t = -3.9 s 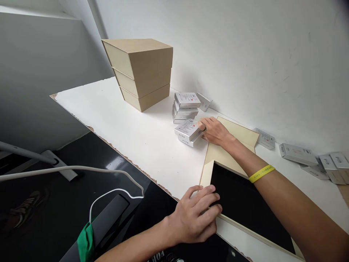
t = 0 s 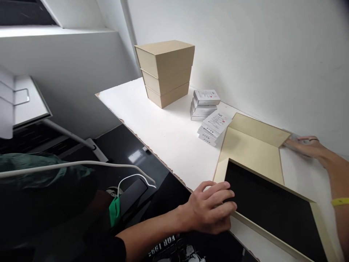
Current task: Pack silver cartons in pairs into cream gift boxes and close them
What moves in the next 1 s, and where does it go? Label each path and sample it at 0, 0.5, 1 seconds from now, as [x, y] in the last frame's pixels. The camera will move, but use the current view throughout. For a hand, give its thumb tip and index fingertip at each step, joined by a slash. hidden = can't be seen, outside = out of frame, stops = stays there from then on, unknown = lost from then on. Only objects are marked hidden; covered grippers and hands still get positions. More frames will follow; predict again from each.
silver carton: [293, 140] [269, 130] [232, 116]
left hand: [228, 213]/[235, 207] [225, 209]/[234, 206] [222, 206]/[233, 203]

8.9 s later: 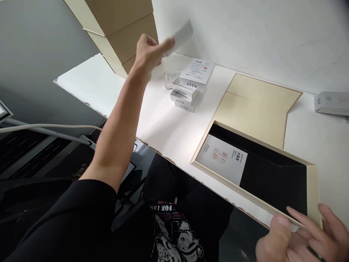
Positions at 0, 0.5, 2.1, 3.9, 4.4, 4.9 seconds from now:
cream gift box with hinged lid: [255, 162] [262, 188] [256, 155] [249, 159] [255, 168] [253, 146]
silver carton: [178, 38] [293, 154] [261, 184] [261, 184] [261, 184] hidden
silver carton: [172, 78] hidden [230, 171] [214, 143] stops
silver carton: [169, 86] hidden hidden [155, 5] [316, 180] [284, 180]
left hand: [177, 39]/[164, 42] [278, 111]/[247, 125] [216, 184]/[233, 168] [150, 71]/[180, 74] [281, 156]/[289, 156] [264, 191]/[258, 171]
right hand: [270, 210]/[283, 214] [270, 209]/[286, 206] [272, 207]/[284, 204] [252, 201]/[280, 206] [262, 206]/[280, 206] [267, 206]/[291, 208]

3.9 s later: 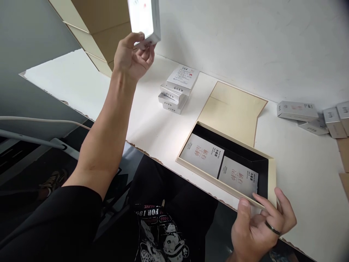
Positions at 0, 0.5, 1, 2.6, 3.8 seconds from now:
cream gift box with hinged lid: [228, 156] [233, 164] [231, 145] [226, 147] [227, 159]
silver carton: [145, 18] [269, 167] [252, 172] [249, 177] hidden
left hand: [138, 74]/[168, 79] [246, 150]/[254, 150] [239, 183]/[235, 166] [224, 203]/[240, 174] [184, 181]/[179, 150]
right hand: [231, 194]/[252, 195] [239, 197]/[251, 194] [242, 197]/[259, 195] [241, 102]/[247, 95] [217, 208]/[221, 205]

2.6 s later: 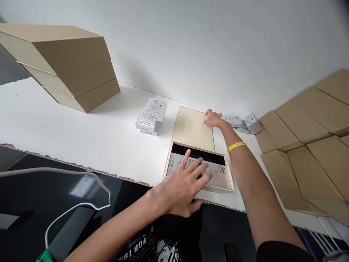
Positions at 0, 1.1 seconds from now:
cream gift box with hinged lid: [199, 156] [199, 166]
left hand: [205, 200]/[210, 174] [173, 194]/[165, 169]
right hand: [202, 120]/[204, 115] [203, 210]/[204, 205]

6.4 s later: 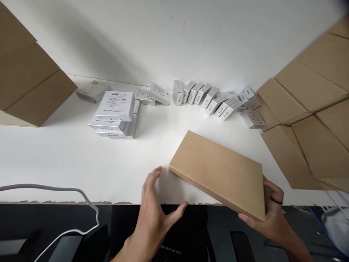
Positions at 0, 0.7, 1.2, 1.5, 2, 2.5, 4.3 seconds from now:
cream gift box with hinged lid: [221, 173] [208, 167] [200, 162] [193, 157] stops
silver carton: [109, 125] [109, 125] [109, 125] [109, 125] [110, 128] [114, 148] [114, 148]
silver carton: [116, 105] [116, 105] [116, 105] [116, 105] [118, 110] [106, 134] [158, 129]
silver carton: [121, 136] [121, 136] [121, 136] [121, 136] [116, 142] hidden hidden
left hand: [179, 196]/[165, 174] [168, 185]/[164, 184] [125, 156]/[97, 152] [138, 144]/[96, 129] [128, 144]/[92, 130] [108, 159]/[78, 154] [144, 124]/[107, 72]
right hand: [237, 208]/[253, 181] [222, 192]/[234, 193] unknown

